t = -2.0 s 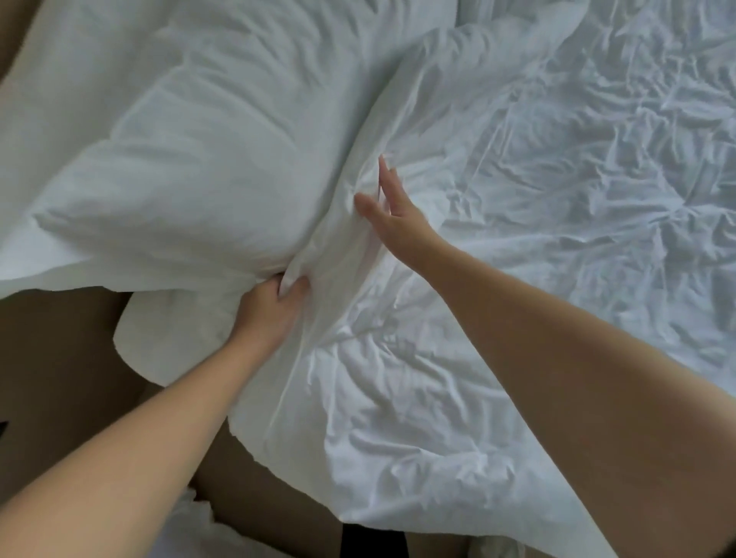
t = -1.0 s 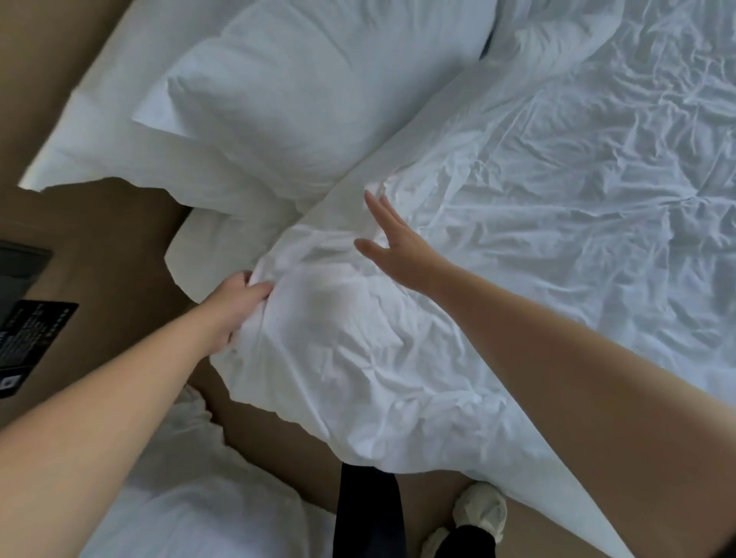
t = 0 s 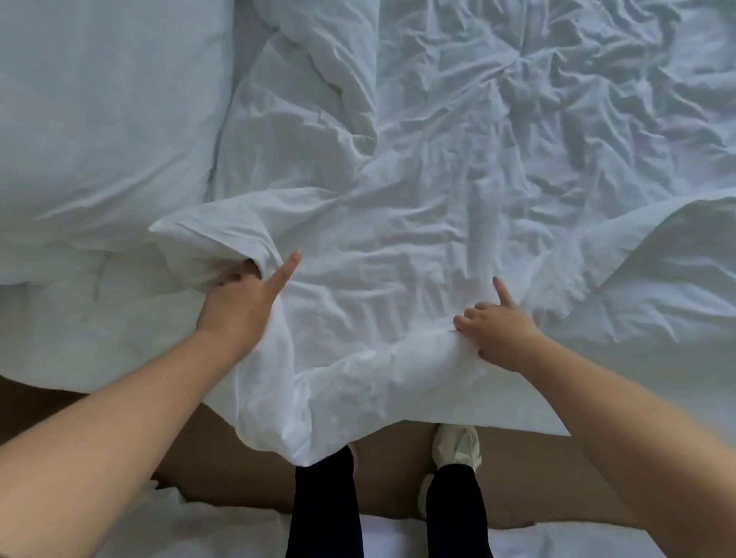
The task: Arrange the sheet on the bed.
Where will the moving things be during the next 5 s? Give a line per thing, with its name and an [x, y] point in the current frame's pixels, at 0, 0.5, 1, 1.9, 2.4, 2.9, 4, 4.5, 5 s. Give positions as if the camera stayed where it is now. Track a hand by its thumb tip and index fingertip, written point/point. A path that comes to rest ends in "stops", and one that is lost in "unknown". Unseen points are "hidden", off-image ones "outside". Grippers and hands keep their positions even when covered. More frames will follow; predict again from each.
white duvet: [483, 161] [513, 81] [484, 87] outside outside outside outside outside outside
left hand: [262, 296]/[289, 243] [221, 133]/[245, 119] [247, 118]/[239, 124] [264, 121]/[265, 138] unknown
right hand: [483, 341]/[458, 318] [537, 189]/[556, 142] [487, 180]/[482, 176] unknown

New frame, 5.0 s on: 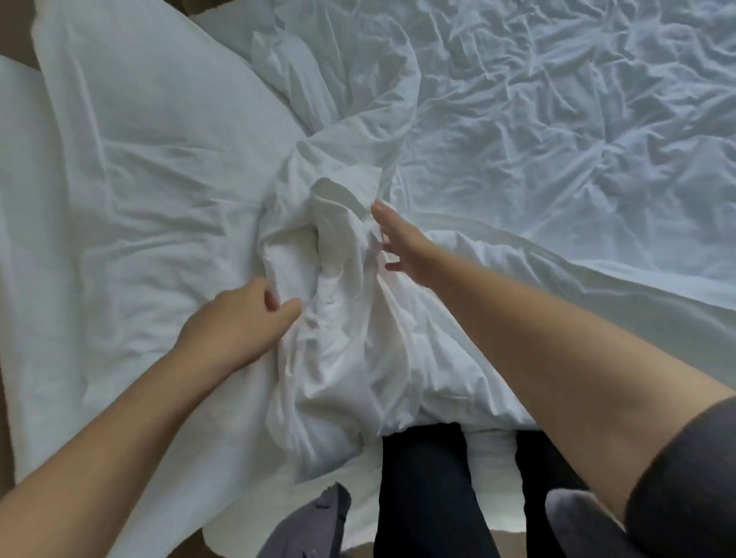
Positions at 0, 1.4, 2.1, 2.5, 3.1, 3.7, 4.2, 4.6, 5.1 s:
white duvet: [541, 196] [599, 133] [583, 127] [607, 109] [711, 94] outside outside outside outside
left hand: [304, 302]/[278, 313] [535, 204]/[514, 162] [525, 204]/[495, 166] [532, 190]/[499, 147] outside/[723, 147] [713, 108]/[704, 83] [728, 130]/[711, 84] [717, 128]/[699, 87] outside
right hand: [368, 202]/[372, 203] [617, 179]/[621, 146] [597, 191]/[602, 160] [630, 166]/[609, 144] outside outside outside outside outside

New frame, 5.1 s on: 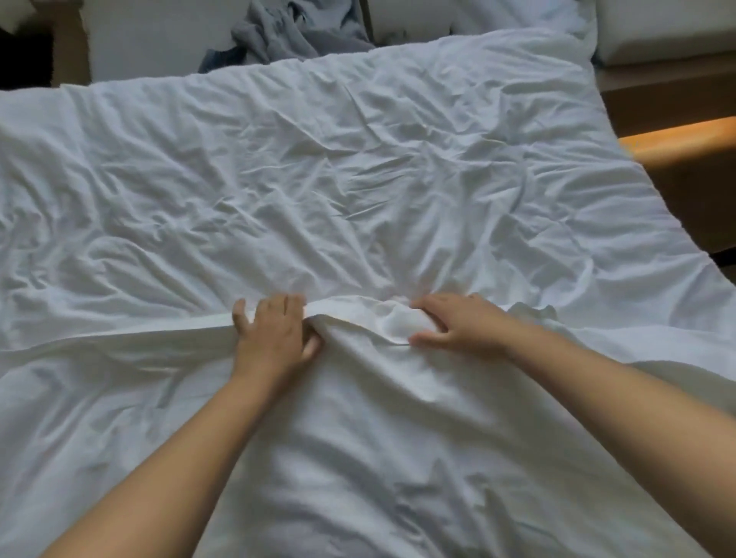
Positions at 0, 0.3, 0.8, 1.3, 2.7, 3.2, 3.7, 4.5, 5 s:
white duvet: [322, 265] [381, 256] [411, 247] [456, 244] [541, 224] [519, 228] [504, 244] [348, 346] [183, 289]
left hand: [315, 332]/[296, 313] [385, 304]/[367, 306] [343, 227]/[333, 237] [548, 302]/[570, 248] [537, 277]/[536, 253] [536, 276]/[535, 252] [537, 288]/[545, 263] [282, 418]/[264, 368] [136, 269]/[111, 236]
right hand: [406, 337]/[406, 306] [569, 328]/[586, 333] [598, 202]/[593, 218] [684, 330]/[680, 275] [714, 280]/[725, 267] [668, 246]/[662, 237] [648, 280]/[671, 256] [433, 382]/[421, 328] [189, 272]/[214, 208]

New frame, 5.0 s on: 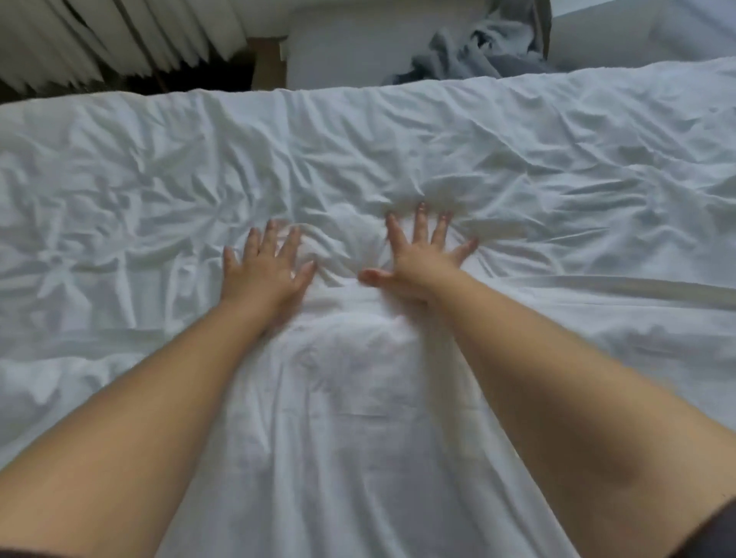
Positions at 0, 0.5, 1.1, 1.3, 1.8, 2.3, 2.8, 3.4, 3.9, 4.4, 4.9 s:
white duvet: [345, 288] [318, 235] [313, 230] [316, 236] [331, 322] [340, 352] [340, 393] [214, 438] [142, 418] [37, 443] outside
left hand: [310, 258]/[293, 222] [312, 123]/[292, 99] [287, 133]/[291, 131] [295, 170]/[305, 176] [310, 250]/[320, 245] [317, 299]/[317, 285] [228, 405]/[262, 357] outside outside outside outside
right hand: [358, 271]/[391, 210] [336, 210]/[368, 144] [340, 209]/[374, 140] [338, 202]/[380, 145] [366, 280]/[369, 249] [411, 258]/[404, 250] [443, 406]/[437, 379] [314, 517]/[313, 462] outside outside outside

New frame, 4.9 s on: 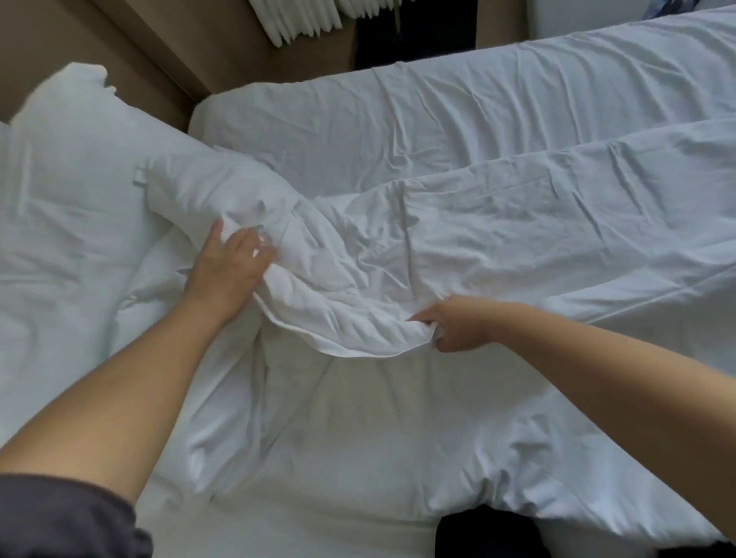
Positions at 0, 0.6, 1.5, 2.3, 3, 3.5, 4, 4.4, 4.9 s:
white duvet: [460, 288] [429, 293] [362, 296] [358, 322] [386, 308] [409, 307] [372, 307] [383, 315] [445, 333]
left hand: [239, 263]/[251, 247] [225, 366]/[165, 310] [107, 252]/[103, 266] [119, 255]/[97, 248] [1, 362]/outside [193, 269]/[141, 245] [42, 251]/[34, 272] [209, 314]/[216, 282] [340, 398]/[352, 375]
right hand: [442, 337]/[402, 325] [264, 302]/[292, 240] [323, 251]/[291, 236] [265, 395]/[259, 345] [283, 384]/[272, 323] [324, 330]/[311, 301] [351, 322]/[330, 279] [364, 342]/[344, 302] [570, 366]/[560, 326]

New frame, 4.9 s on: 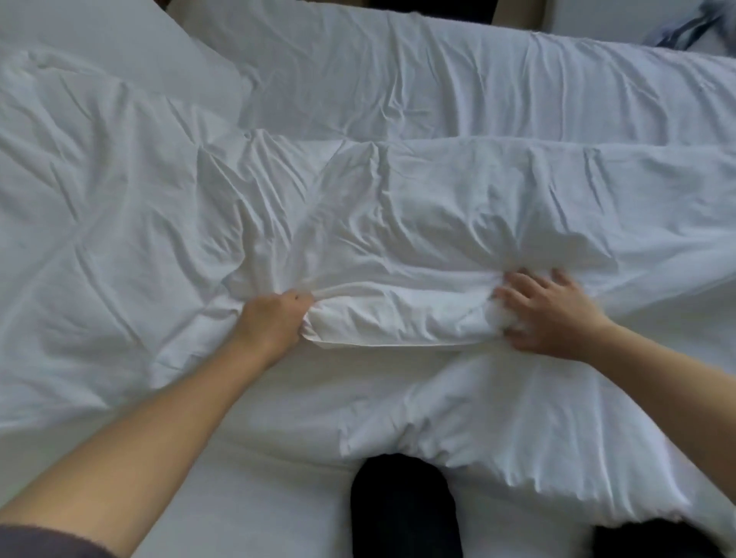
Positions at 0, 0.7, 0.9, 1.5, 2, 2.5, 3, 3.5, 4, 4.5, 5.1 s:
white duvet: [403, 288] [577, 316] [621, 316] [659, 290] [671, 291] outside outside outside outside outside outside
left hand: [283, 332]/[301, 312] [538, 321]/[525, 308] [674, 348]/[641, 259] [650, 325]/[595, 239] [647, 326]/[602, 235] outside outside outside outside outside outside
right hand: [509, 337]/[508, 302] [708, 306]/[675, 298] outside [728, 305]/[719, 251] [726, 307]/[714, 249] outside outside outside outside outside outside

